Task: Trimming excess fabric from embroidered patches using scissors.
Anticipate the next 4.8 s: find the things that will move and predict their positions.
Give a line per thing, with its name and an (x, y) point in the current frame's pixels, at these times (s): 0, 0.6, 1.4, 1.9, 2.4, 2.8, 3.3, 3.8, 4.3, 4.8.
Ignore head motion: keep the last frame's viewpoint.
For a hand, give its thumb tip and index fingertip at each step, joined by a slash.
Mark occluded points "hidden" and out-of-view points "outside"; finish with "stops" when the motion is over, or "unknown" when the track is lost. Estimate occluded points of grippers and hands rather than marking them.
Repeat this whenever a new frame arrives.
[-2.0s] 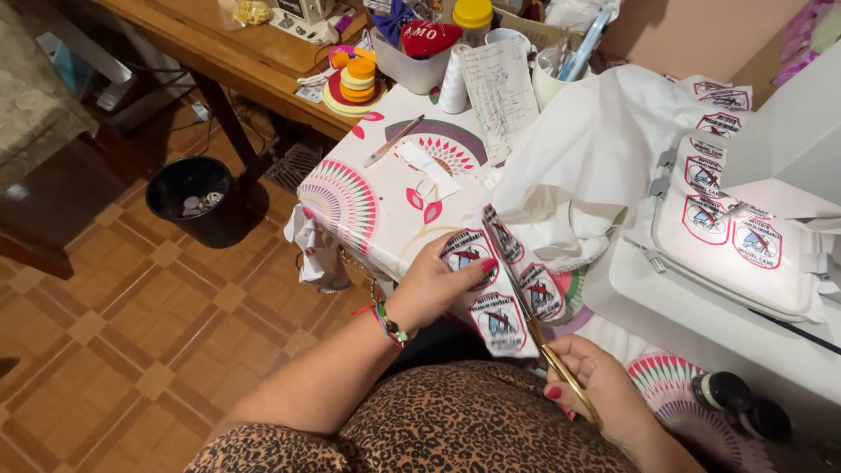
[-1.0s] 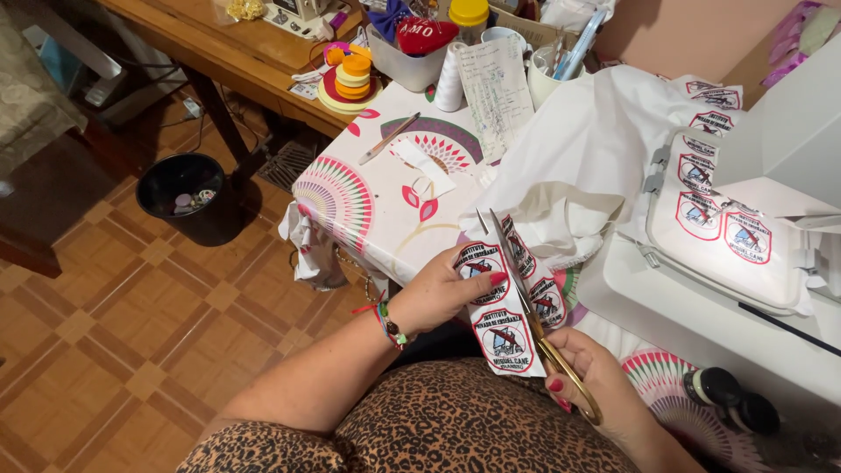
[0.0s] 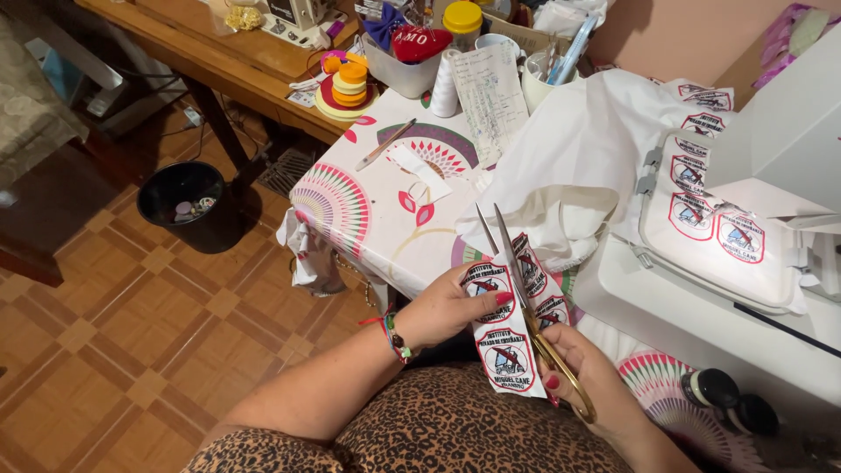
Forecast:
gold-handled scissors: (528, 315) (528, 314) (526, 307) (510, 289) (444, 230) (439, 191) (500, 261) (524, 292) (516, 315) (521, 317)
embroidered patch piece: (499, 328) (499, 332) (499, 333) (487, 309) (428, 257) (411, 241) (463, 267) (444, 237) (439, 236) (434, 235)
strip of two embroidered patches: (540, 289) (542, 290) (544, 290) (522, 271) (459, 217) (441, 200) stops
left hand: (506, 298)/(511, 288) (505, 299)/(510, 291) (506, 300)/(513, 292) (494, 281)/(499, 266) (439, 222)/(435, 221) (412, 217)/(411, 214) (457, 244)/(451, 246) (462, 259)/(459, 262) (457, 252)/(463, 245) (453, 245)/(457, 250)
right hand: (547, 375)/(530, 354) (550, 375)/(530, 356) (539, 362)/(530, 343) (516, 323)/(515, 326) (447, 252)/(464, 272) (445, 201)/(446, 223) (488, 312)/(502, 277) (528, 332)/(517, 322) (519, 372)/(524, 347) (525, 372)/(526, 346)

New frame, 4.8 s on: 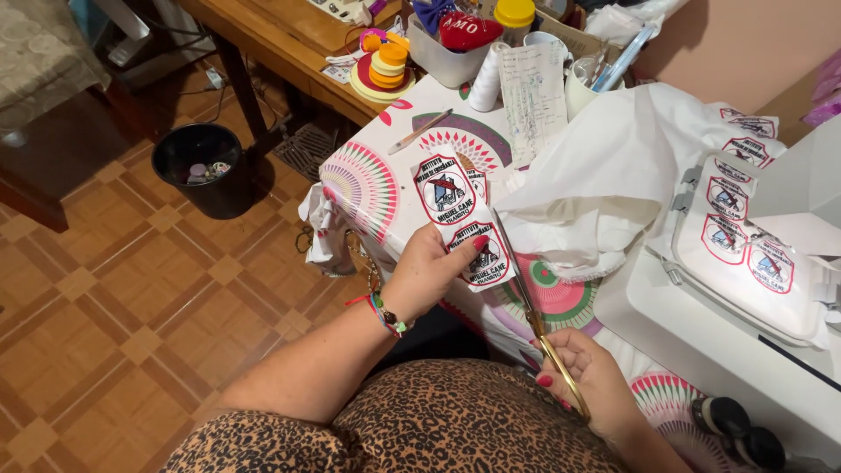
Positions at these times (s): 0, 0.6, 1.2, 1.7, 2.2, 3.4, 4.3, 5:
embroidered patch piece: (464, 226) (477, 237) (476, 237) (486, 248) (500, 268) (510, 284) (512, 305) (515, 314)
left hand: (482, 239)/(485, 244) (495, 255)/(500, 254) (493, 256)/(500, 253) (503, 268)/(510, 268) (515, 291)/(522, 291) (522, 306)/(532, 306) (516, 263)/(523, 254) (521, 271)/(520, 273)

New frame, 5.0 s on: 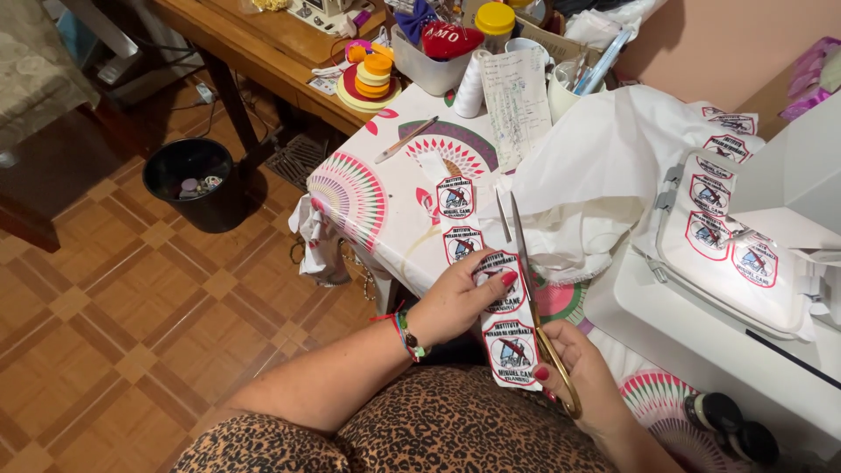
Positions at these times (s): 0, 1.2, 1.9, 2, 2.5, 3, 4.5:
gold-handled scissors: (534, 313) (447, 196) (548, 237) (553, 248) (542, 348) (534, 342) (532, 326)
embroidered patch piece: (507, 319) (394, 198) (493, 312) (489, 318) (467, 317) (467, 323) (479, 323)
left hand: (510, 276)/(511, 278) (414, 171)/(405, 167) (517, 299)/(516, 287) (520, 307)/(521, 297) (505, 296)/(495, 299) (506, 298)/(513, 294) (518, 287)/(513, 294)
right hand: (533, 369)/(532, 341) (451, 210)/(446, 235) (521, 298)/(545, 259) (538, 314)/(557, 277) (554, 412)/(552, 372) (547, 400)/(542, 376) (531, 378)/(530, 361)

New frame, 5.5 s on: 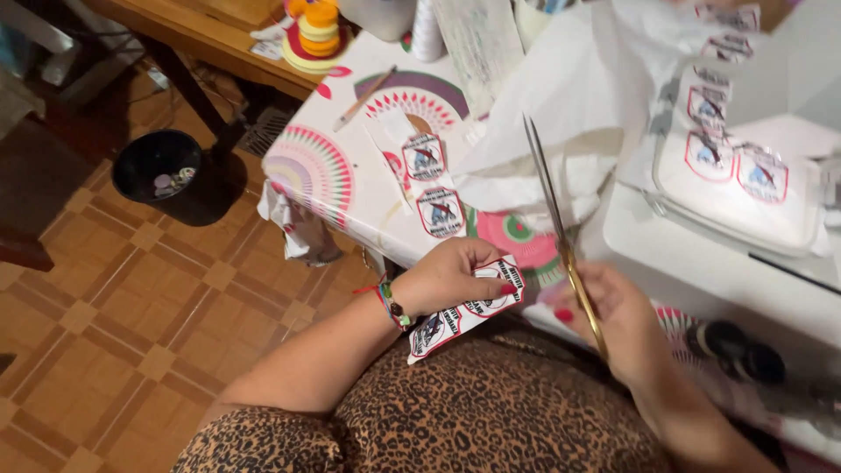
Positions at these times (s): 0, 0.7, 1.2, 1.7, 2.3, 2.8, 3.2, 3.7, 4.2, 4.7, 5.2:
gold-handled scissors: (565, 251) (559, 205) (551, 238) (517, 288) (516, 286) (511, 284) (507, 277) (469, 246) (445, 205) (480, 201) (553, 193)
embroidered patch piece: (464, 307) (479, 278) (449, 252) (421, 232) (423, 237) (421, 236) (422, 242) (386, 220) (365, 184) (442, 258) (493, 240)
left hand: (512, 290)/(486, 288) (547, 445)/(498, 404) (508, 265)/(504, 261) (470, 239)/(464, 223) (477, 242)/(473, 243) (474, 237)/(470, 236) (475, 235)/(469, 239) (433, 210)/(417, 181) (406, 177)/(405, 164) (456, 314)/(463, 276) (481, 269)/(479, 265)
right hand: (559, 314)/(567, 275) (533, 264)/(553, 230) (532, 301)/(537, 267) (526, 348)/(525, 314) (522, 338)/(520, 316) (517, 339)/(505, 311) (508, 331)/(499, 303) (471, 292)/(469, 279) (445, 244)/(445, 244) (470, 263)/(486, 229) (516, 245)/(538, 226)

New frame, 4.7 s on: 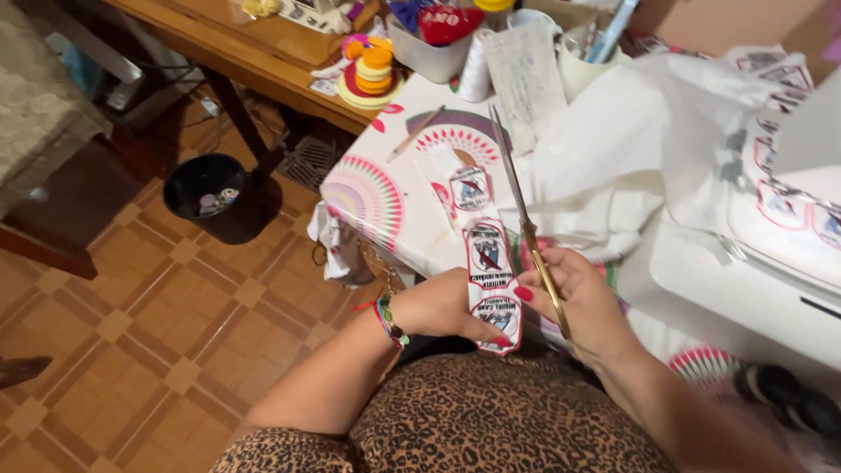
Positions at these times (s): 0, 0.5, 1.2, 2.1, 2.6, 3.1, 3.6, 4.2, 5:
gold-handled scissors: (528, 233) (603, 228) (533, 315) (542, 294) (545, 295) (547, 300) (548, 307) stops
embroidered patch piece: (491, 285) (542, 270) (467, 206) (510, 224) (513, 226) (510, 226) (511, 240) (510, 246) (529, 263)
left hand: (506, 340)/(511, 303) (530, 298)/(527, 294) (481, 229)/(485, 213) (518, 258)/(523, 256) (520, 259)/(523, 267) (517, 263)/(519, 266) (510, 274)/(517, 273) (499, 266)/(501, 269) (519, 277)/(510, 290)
right hand: (518, 292)/(533, 259) (567, 276)/(587, 258) (553, 378)/(541, 348) (544, 348)/(533, 312) (549, 346)/(541, 318) (548, 355)/(546, 327) (556, 370)/(559, 335) (561, 377)/(566, 343) (557, 372)/(558, 342)

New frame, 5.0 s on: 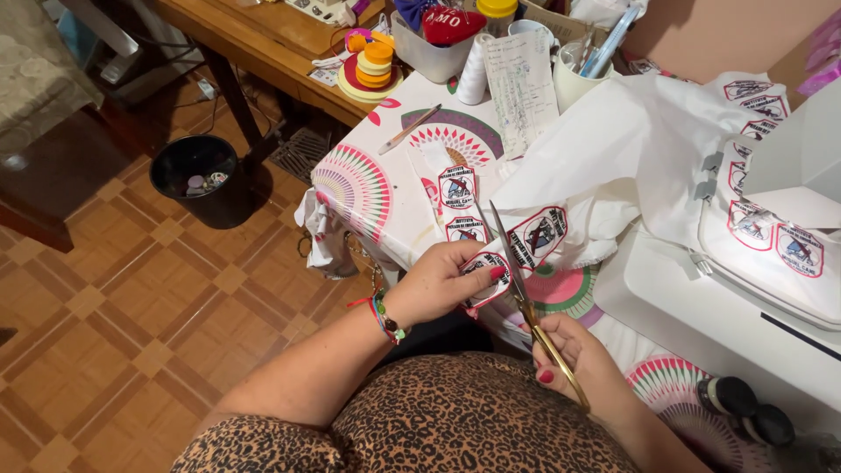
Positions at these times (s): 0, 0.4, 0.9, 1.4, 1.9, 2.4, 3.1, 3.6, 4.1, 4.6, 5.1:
gold-handled scissors: (526, 307) (528, 311) (527, 317) (527, 320) (528, 322) (530, 326) (566, 317) stops
embroidered patch piece: (510, 259) (509, 265) (493, 277) (478, 292) (474, 293) (469, 293) (513, 255) (534, 270) stops
single embroidered patch: hidden hidden hidden (535, 264) (536, 267) (534, 269) (534, 213) (598, 269) stops
left hand: (499, 271)/(489, 284) (499, 275)/(503, 282) (496, 280)/(497, 294) (498, 291)/(493, 304) (497, 293)/(491, 304) (490, 296)/(486, 304) (531, 255)/(535, 245) (553, 268)/(554, 270) (547, 277)/(548, 274) stops
right hand: (529, 369)/(532, 341) (535, 369)/(540, 346) (535, 376)/(540, 344) (531, 381)/(536, 346) (539, 383)/(540, 346) (538, 387)/(546, 355) (549, 376)/(564, 337) (568, 379)/(552, 341) (576, 377)/(549, 339) (569, 373)/(558, 349) (558, 375)/(556, 348)

